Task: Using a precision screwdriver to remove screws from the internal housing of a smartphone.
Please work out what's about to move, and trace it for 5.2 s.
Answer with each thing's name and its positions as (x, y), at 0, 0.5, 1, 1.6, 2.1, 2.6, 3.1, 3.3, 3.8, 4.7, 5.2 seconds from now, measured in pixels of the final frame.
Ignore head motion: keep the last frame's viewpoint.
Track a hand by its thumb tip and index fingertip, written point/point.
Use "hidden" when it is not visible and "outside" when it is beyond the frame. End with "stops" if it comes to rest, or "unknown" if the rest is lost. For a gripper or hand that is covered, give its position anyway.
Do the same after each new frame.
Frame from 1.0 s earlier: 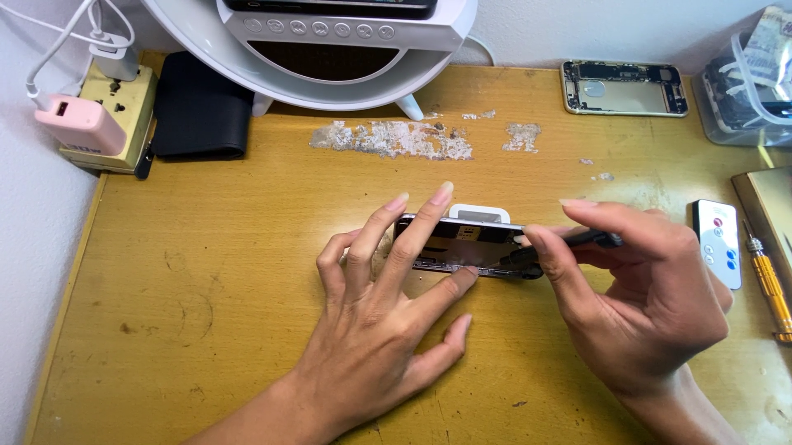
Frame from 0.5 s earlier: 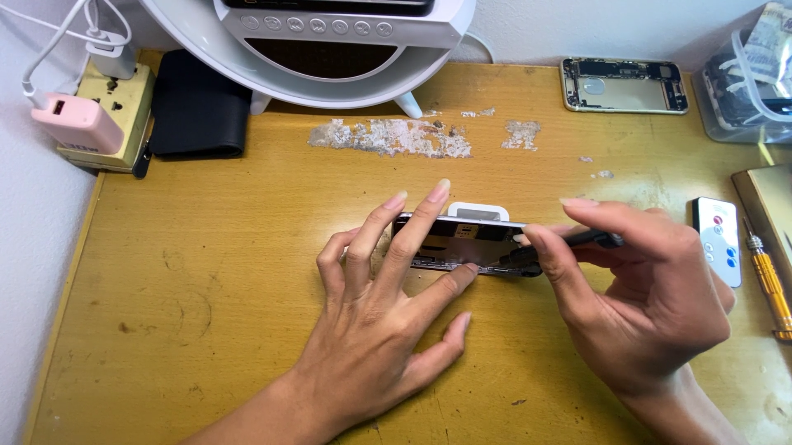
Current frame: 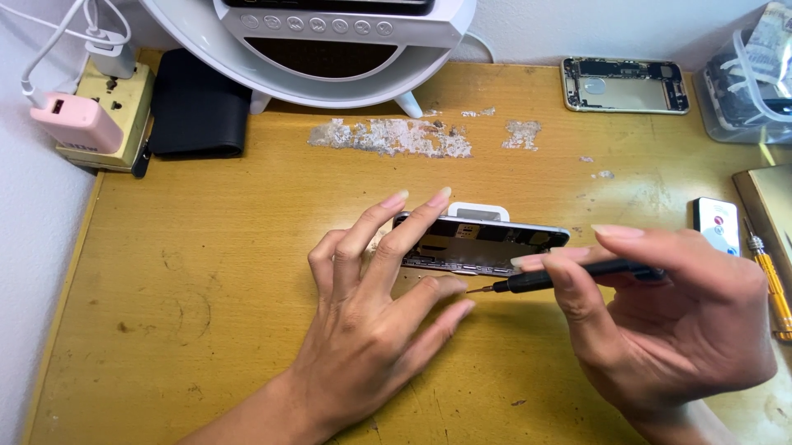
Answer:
left hand: (472, 305)/(455, 290) (469, 300)/(458, 300) (469, 302)/(456, 301) (468, 299)/(455, 304) (469, 300)/(452, 300) (469, 299)/(452, 304) stops
right hand: (557, 252)/(618, 230) (553, 259)/(609, 237) (538, 266)/(593, 243) (545, 264)/(603, 240) (545, 261)/(605, 239) (544, 262)/(606, 242) (540, 264)/(599, 241) (541, 265)/(597, 240) (539, 265)/(600, 240) (538, 263)/(594, 243) (538, 266)/(589, 240)

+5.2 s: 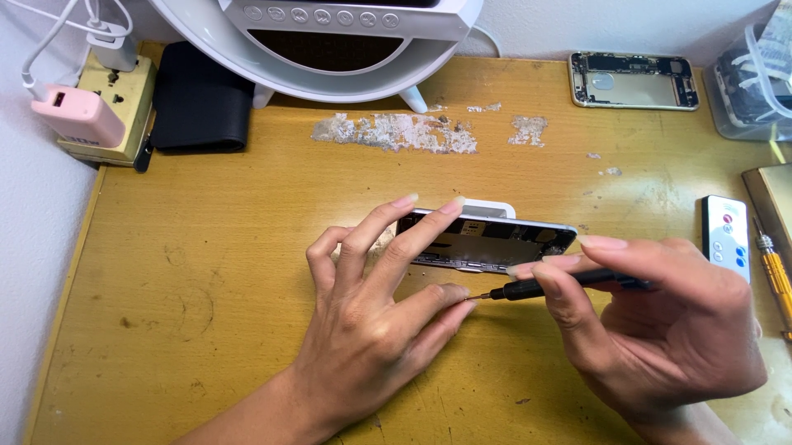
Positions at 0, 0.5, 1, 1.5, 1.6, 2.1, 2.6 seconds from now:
black precision screwdriver: (562, 282) (564, 254) (559, 248) (540, 241) (541, 241) (545, 241) (546, 238)
left hand: (473, 296)/(452, 304) (468, 295)/(461, 283) (460, 292)/(462, 284) (462, 299)/(470, 282) (463, 302)/(471, 282) (473, 316)/(478, 278) (473, 317)/(475, 280)
right hand: (544, 265)/(597, 239) (548, 233)/(608, 216) (542, 229)/(592, 208) (543, 214)/(573, 180) (546, 212)/(576, 178) (545, 214)/(584, 180) (551, 210)/(588, 177)

